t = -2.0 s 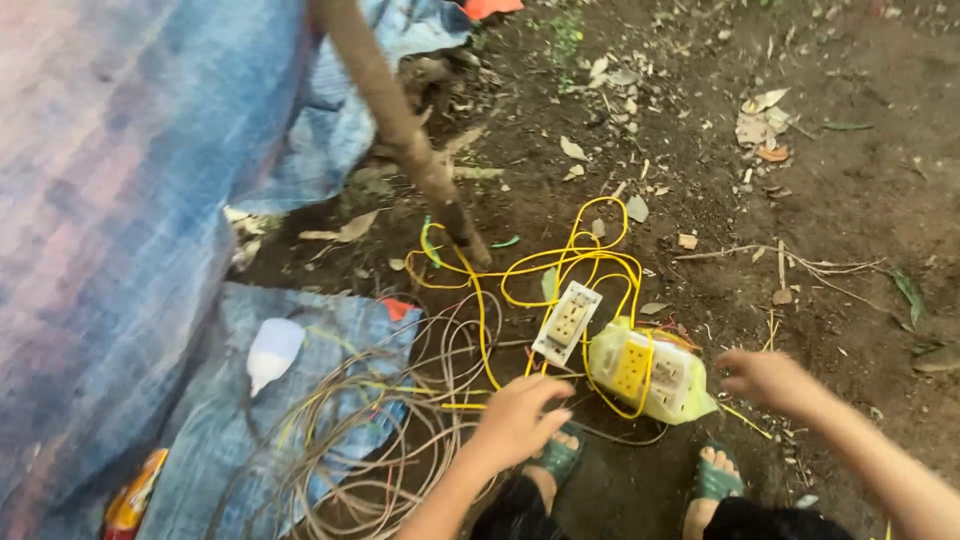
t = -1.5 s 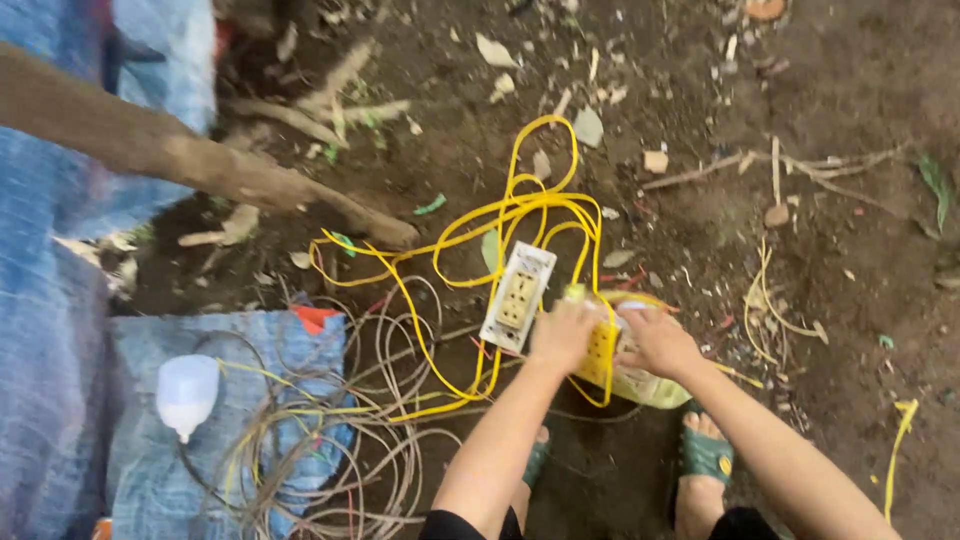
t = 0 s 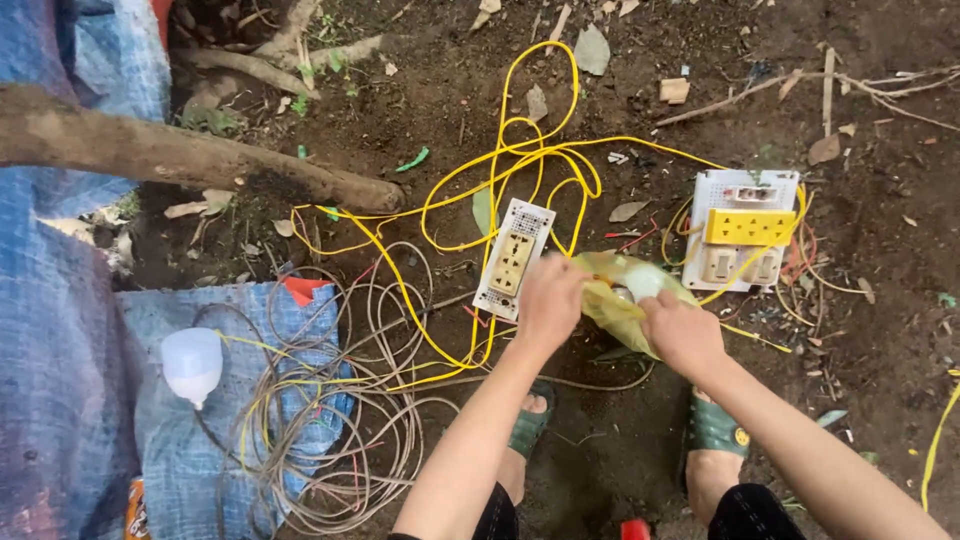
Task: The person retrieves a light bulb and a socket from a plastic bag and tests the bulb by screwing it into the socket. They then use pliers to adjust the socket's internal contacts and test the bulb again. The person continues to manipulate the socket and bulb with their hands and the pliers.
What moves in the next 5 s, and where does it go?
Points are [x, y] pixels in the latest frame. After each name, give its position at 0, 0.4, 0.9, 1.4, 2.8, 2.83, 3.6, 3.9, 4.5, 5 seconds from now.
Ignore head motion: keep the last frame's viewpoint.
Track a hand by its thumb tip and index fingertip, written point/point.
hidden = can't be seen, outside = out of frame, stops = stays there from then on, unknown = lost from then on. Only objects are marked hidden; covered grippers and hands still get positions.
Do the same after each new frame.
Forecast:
yellow plastic bag: [622, 303] [634, 306] [610, 310] [643, 314] [620, 347] [621, 348] [637, 362] [631, 362] [647, 346] [635, 351]
left hand: [584, 285]/[597, 283] [618, 332]/[620, 303] [576, 329]/[569, 309] [563, 349]/[558, 342] [558, 413]/[573, 388] [557, 414]/[574, 387] [480, 425]/[481, 401] [556, 424]/[553, 377] [635, 371]/[635, 336] [599, 380]/[607, 377]
right hand: [643, 317]/[650, 310] [652, 317]/[650, 291] [643, 283]/[629, 294] [591, 302]/[604, 287] [635, 353]/[627, 327] [639, 354]/[632, 331] [659, 360]/[651, 350] [625, 390]/[636, 366] [654, 367]/[632, 351] [654, 357]/[636, 349]

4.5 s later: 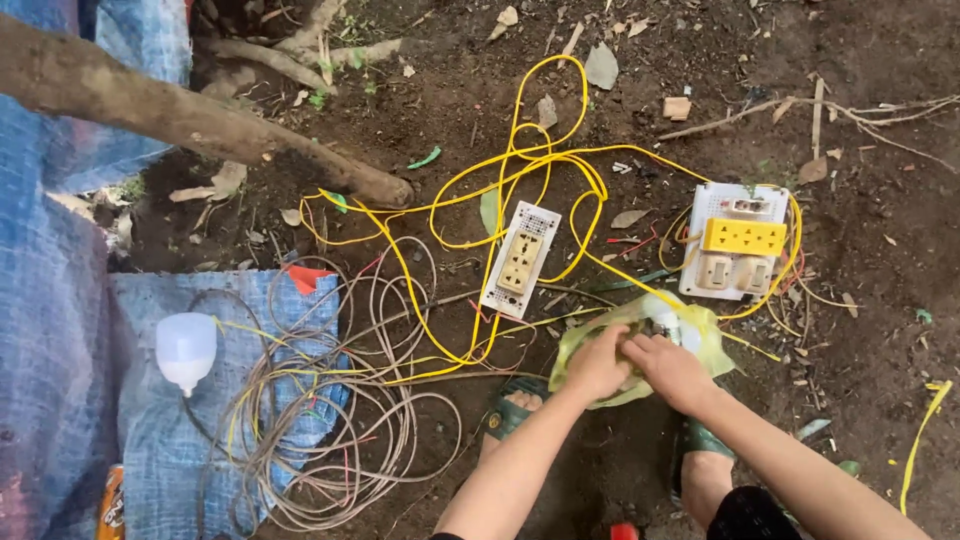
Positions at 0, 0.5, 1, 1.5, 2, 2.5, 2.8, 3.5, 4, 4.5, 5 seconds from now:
yellow plastic bag: [645, 342] [631, 347] [629, 354] [647, 356] [852, 380] [856, 351] [845, 367] [839, 361] [838, 361] [843, 356] [853, 363]
black-handled tool: hidden hidden [729, 339] [769, 371] hidden hidden hidden hidden hidden [891, 393] [771, 388]
left hand: [630, 369]/[632, 336] [594, 379]/[601, 378] [542, 406]/[570, 380] [569, 406]/[575, 400] [671, 458]/[713, 440] [619, 458]/[643, 429] [613, 459]/[637, 429] [605, 457]/[627, 427] [605, 456]/[627, 426] [615, 453]/[636, 423] [646, 402]/[652, 355]
right hand: [647, 370]/[626, 354] [648, 360]/[630, 352] [713, 345]/[701, 310] [730, 379]/[715, 375] [699, 429]/[698, 414] [882, 384]/[878, 354] [729, 384]/[716, 335] [799, 333]/[806, 342] [766, 333]/[794, 332] [843, 364]/[852, 366] [632, 362]/[633, 375]

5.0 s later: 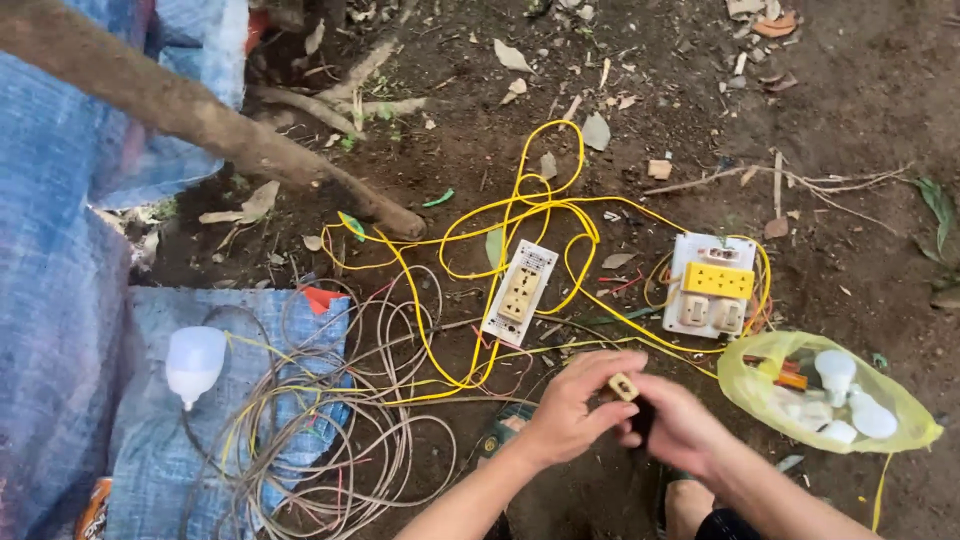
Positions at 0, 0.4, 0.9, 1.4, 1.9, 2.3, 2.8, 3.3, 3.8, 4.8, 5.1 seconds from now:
small beige socket: [622, 387] [587, 401] [583, 412] [597, 444] [596, 435] [595, 403] [598, 408] [605, 416] [596, 413] [574, 401] [576, 402]
black-handled tool: [747, 412] [636, 397] [639, 413] [644, 411] [642, 414] [647, 416] [654, 419] [662, 406] [658, 415] [793, 417] [825, 417]
left hand: [634, 405]/[639, 364] [600, 414]/[600, 389] [600, 428]/[595, 409] [600, 467]/[611, 458] [604, 432]/[616, 433] [598, 412]/[602, 396] [596, 414]/[604, 392] [610, 426]/[616, 415] [603, 423]/[606, 413] [578, 409]/[592, 392] [579, 408]/[587, 390]
right hand: [621, 381]/[622, 393] [606, 400]/[605, 403] [598, 414]/[599, 413] [606, 424]/[610, 437] [611, 415]/[610, 412] [614, 406]/[611, 397] [614, 411]/[613, 405] [623, 407]/[620, 414] [619, 412]/[616, 407] [798, 355]/[802, 362] [795, 387]/[798, 391]

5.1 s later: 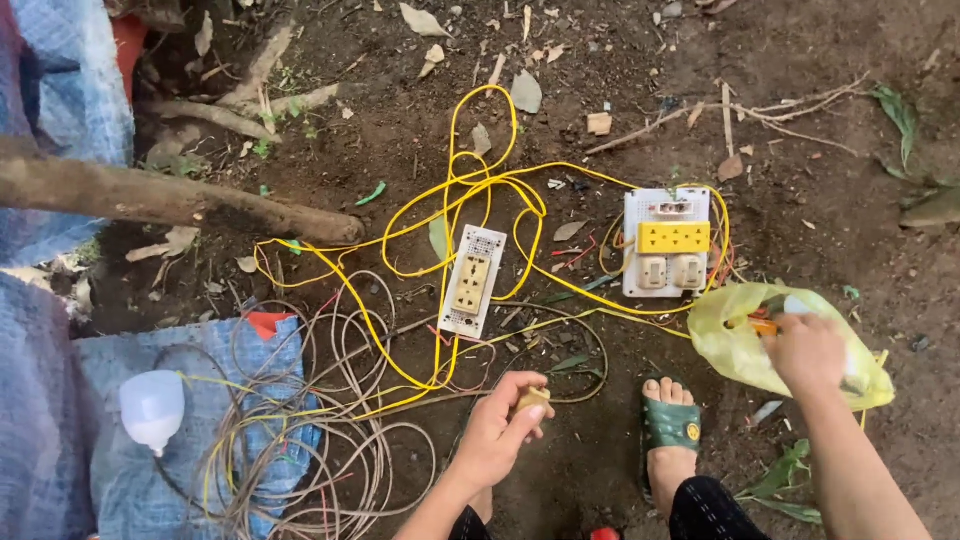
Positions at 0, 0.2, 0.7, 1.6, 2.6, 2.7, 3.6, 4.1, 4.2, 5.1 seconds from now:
small beige socket: [534, 401] [543, 401] [536, 400] [541, 432] [545, 447] stops
orange lighter: [763, 326] [766, 331] [774, 343] [575, 390] [553, 415] stops
black-handled tool: [794, 371] [815, 365] stops
left hand: [536, 408]/[545, 385] [545, 407]/[551, 388] [539, 401]/[537, 391] [546, 426]/[538, 415] [543, 441]/[544, 419] [542, 442]/[544, 420] [544, 451]/[544, 429] stops
right hand: [771, 332]/[775, 334] [740, 322]/[746, 328] [785, 348]/[788, 351] [577, 364]/[576, 400] [570, 392]/[563, 420] stops

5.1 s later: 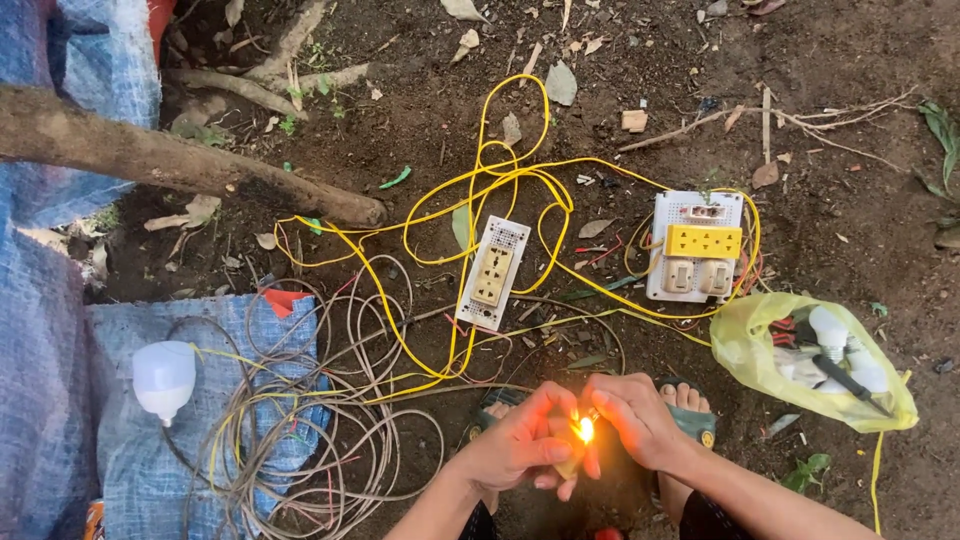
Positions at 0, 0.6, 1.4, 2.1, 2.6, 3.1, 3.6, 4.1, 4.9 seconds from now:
small beige socket: [569, 449] [570, 447] [564, 422] [566, 407] [553, 423] [562, 430] [566, 418] [553, 414] [550, 422]
orange lighter: [593, 414] [599, 392] hidden hidden [672, 362] [631, 429] [654, 395] [671, 367] [597, 400]
left hand: [568, 445]/[571, 422] [572, 447]/[573, 417] [574, 430]/[565, 410] [579, 415]/[572, 399] [564, 430]/[558, 407] [572, 436]/[566, 417] [579, 428]/[580, 406] [563, 419]/[566, 404] [557, 424]/[562, 405]
right hand: [596, 391]/[589, 419] [600, 371]/[585, 397] [607, 398]/[579, 397] [591, 391]/[592, 393] [635, 360]/[636, 342] [586, 424]/[577, 417] [590, 406]/[591, 406] [631, 362]/[633, 359] [595, 392]/[568, 376]

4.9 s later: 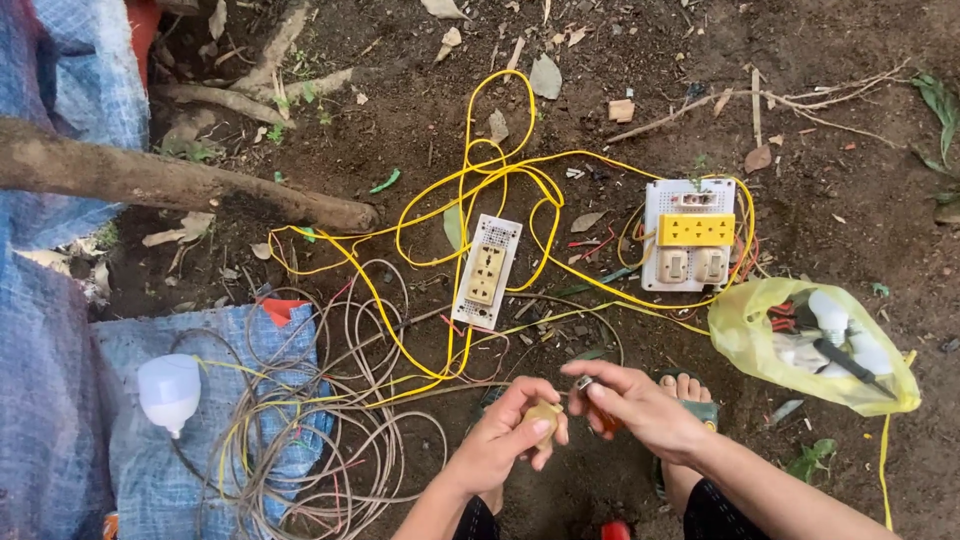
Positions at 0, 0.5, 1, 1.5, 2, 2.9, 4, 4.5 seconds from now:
small beige socket: [542, 420] [551, 423] [559, 430] [559, 432] [558, 422] [551, 406] [552, 411] [556, 397]
left hand: [549, 421]/[554, 402] [560, 436]/[553, 381] [566, 437]/[562, 381] [565, 436]/[563, 386] [570, 431]/[552, 390] [550, 409]/[551, 396] [569, 421]/[559, 409] [563, 408]/[558, 393]
right hand: [588, 387]/[561, 372] [590, 385]/[581, 402] [590, 384]/[564, 375] [588, 387]/[564, 377] [590, 382]/[567, 375] [590, 376]/[569, 369] stops

